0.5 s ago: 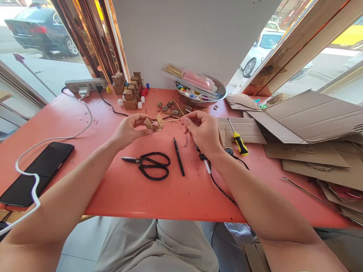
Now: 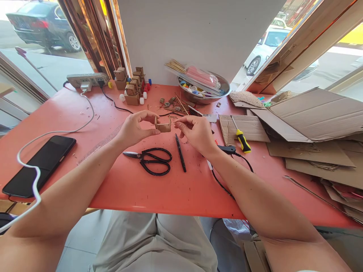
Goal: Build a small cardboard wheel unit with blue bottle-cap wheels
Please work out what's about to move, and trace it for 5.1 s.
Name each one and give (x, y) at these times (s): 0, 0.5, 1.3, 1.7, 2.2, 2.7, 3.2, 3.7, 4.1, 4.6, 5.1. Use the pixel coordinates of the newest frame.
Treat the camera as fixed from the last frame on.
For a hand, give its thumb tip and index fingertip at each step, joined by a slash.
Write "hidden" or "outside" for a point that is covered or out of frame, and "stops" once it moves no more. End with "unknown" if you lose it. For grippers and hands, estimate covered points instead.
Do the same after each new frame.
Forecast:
small folded cardboard bracket: (163, 126) (161, 126) (157, 131) stops
short thin wooden stick: (172, 123) (172, 121) (178, 115) (179, 115) (178, 117) hidden hidden hidden hidden hidden hidden
left hand: (161, 132)/(156, 122) (159, 131)/(155, 123) (152, 134)/(148, 123) (149, 129)/(147, 130) (143, 128)/(146, 129) (143, 129)/(146, 131) (142, 127)/(147, 129) (145, 130)/(146, 127) (147, 130)/(148, 127) (139, 114)/(144, 114) (142, 115)/(144, 118)
right hand: (172, 122)/(168, 126) (173, 124)/(169, 121) (181, 123)/(178, 125) (181, 122)/(178, 124) (181, 122)/(177, 124) (162, 135)/(156, 121) (157, 133)/(154, 125) (157, 135)/(154, 121) (184, 115)/(181, 107) (206, 105)/(203, 99) (194, 97)/(189, 95)

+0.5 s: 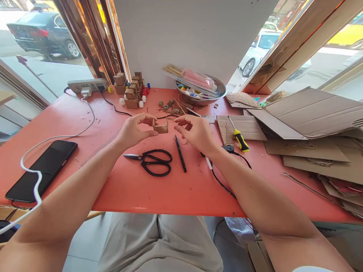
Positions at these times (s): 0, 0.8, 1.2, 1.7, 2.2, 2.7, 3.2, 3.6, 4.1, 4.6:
small folded cardboard bracket: (161, 128) (157, 133) stops
short thin wooden stick: (172, 122) (178, 117) (178, 116) (178, 119) hidden hidden hidden hidden hidden hidden
left hand: (159, 133)/(155, 125) (152, 136)/(148, 125) (150, 131)/(147, 132) (144, 131)/(146, 131) (143, 131)/(146, 133) (142, 130)/(147, 131) (145, 132)/(147, 129) (147, 132)/(148, 129) (139, 117)/(144, 116) (142, 117)/(144, 120)
right hand: (172, 125)/(169, 123) (181, 124)/(178, 126) (181, 124)/(178, 125) (180, 124)/(177, 126) (163, 137)/(156, 123) (157, 135)/(154, 127) (157, 136)/(154, 123) (183, 116)/(180, 109) (204, 106)/(201, 101) (192, 99)/(187, 98)

